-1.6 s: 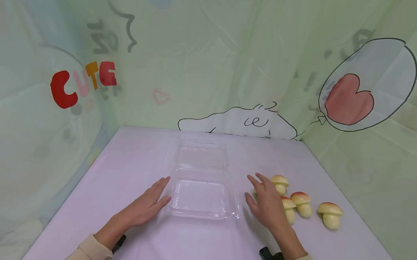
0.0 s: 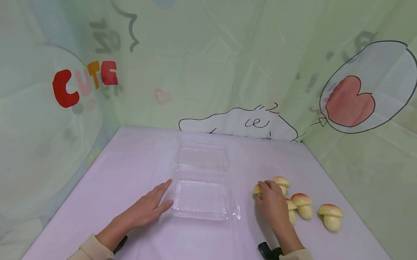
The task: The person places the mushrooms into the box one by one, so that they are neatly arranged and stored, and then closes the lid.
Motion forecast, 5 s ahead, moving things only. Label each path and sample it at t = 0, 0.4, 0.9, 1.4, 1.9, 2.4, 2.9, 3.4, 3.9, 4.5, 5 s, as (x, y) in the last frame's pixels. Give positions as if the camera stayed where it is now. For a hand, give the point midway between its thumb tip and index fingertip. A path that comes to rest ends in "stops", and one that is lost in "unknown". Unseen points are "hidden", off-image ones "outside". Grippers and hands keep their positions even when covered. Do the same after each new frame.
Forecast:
yellow toy mushroom with reddish cap: (260, 191) (260, 191) (259, 189) (256, 184) (250, 180) (241, 176) (232, 172) (218, 170) (204, 170) (194, 173) (186, 177)
right hand: (269, 189) (268, 189) (269, 186) (265, 182) (259, 177) (250, 173) (241, 171) (226, 169) (212, 169) (201, 172) (195, 175)

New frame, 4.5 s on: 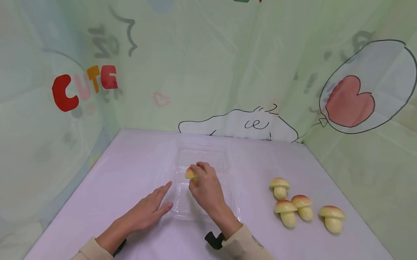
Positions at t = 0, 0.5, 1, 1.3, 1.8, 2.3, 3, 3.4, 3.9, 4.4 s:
yellow toy mushroom with reddish cap: (192, 175) (185, 179) (183, 183) (182, 184) (182, 185) (182, 185) (186, 185) stops
right hand: (200, 174) (194, 177) (192, 180) (191, 183) (191, 183) (191, 183) (195, 181) (203, 177) (213, 174) (225, 172)

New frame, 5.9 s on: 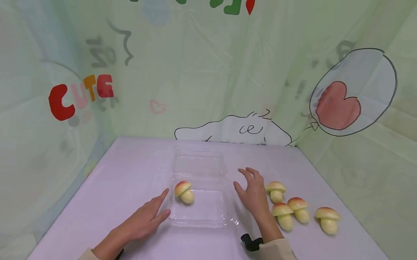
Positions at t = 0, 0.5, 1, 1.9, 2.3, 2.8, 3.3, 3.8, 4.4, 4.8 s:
yellow toy mushroom with reddish cap: (276, 191) (276, 191) (276, 191) hidden hidden hidden hidden (268, 188) stops
right hand: (246, 176) (256, 176) (265, 176) (273, 180) (273, 181) (277, 180) (279, 185) stops

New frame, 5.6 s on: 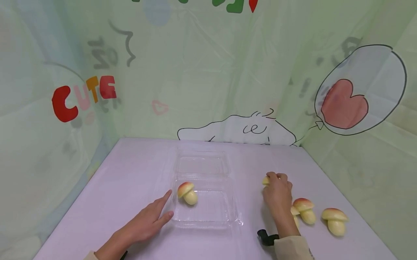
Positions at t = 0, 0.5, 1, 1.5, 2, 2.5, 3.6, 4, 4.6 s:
yellow toy mushroom with reddish cap: (268, 182) (261, 177) (249, 175) (240, 175) (233, 174) (226, 177) (213, 181) (210, 183) (206, 186)
right hand: (279, 180) (270, 175) (258, 174) (249, 174) (241, 174) (233, 176) (222, 180) (218, 182) (214, 187)

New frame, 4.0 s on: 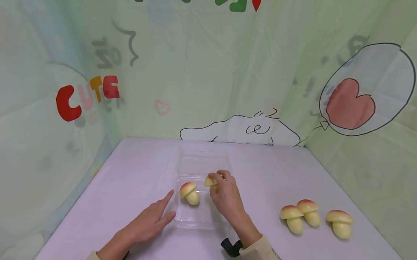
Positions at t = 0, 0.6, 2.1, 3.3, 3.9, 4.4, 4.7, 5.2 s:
yellow toy mushroom with reddish cap: (212, 183) (208, 187) (205, 191) (206, 192) stops
right hand: (221, 183) (217, 187) (214, 192) (213, 190) (216, 186) (222, 185) (227, 183) (237, 182)

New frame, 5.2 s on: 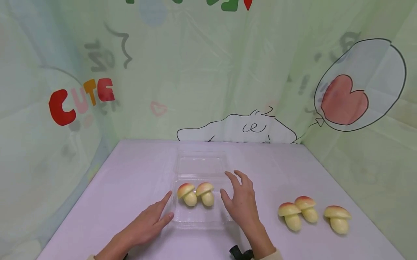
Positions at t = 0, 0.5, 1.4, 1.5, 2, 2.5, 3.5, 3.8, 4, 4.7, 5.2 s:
yellow toy mushroom with reddish cap: (291, 216) (291, 216) (291, 216) (291, 216) (291, 216) (291, 216) (291, 216) (283, 212) (281, 211) (279, 208) (278, 205)
right hand: (234, 181) (241, 181) (252, 188) (254, 189) (264, 191) (271, 195) (289, 205) (290, 207) (291, 208) (290, 206) (289, 203)

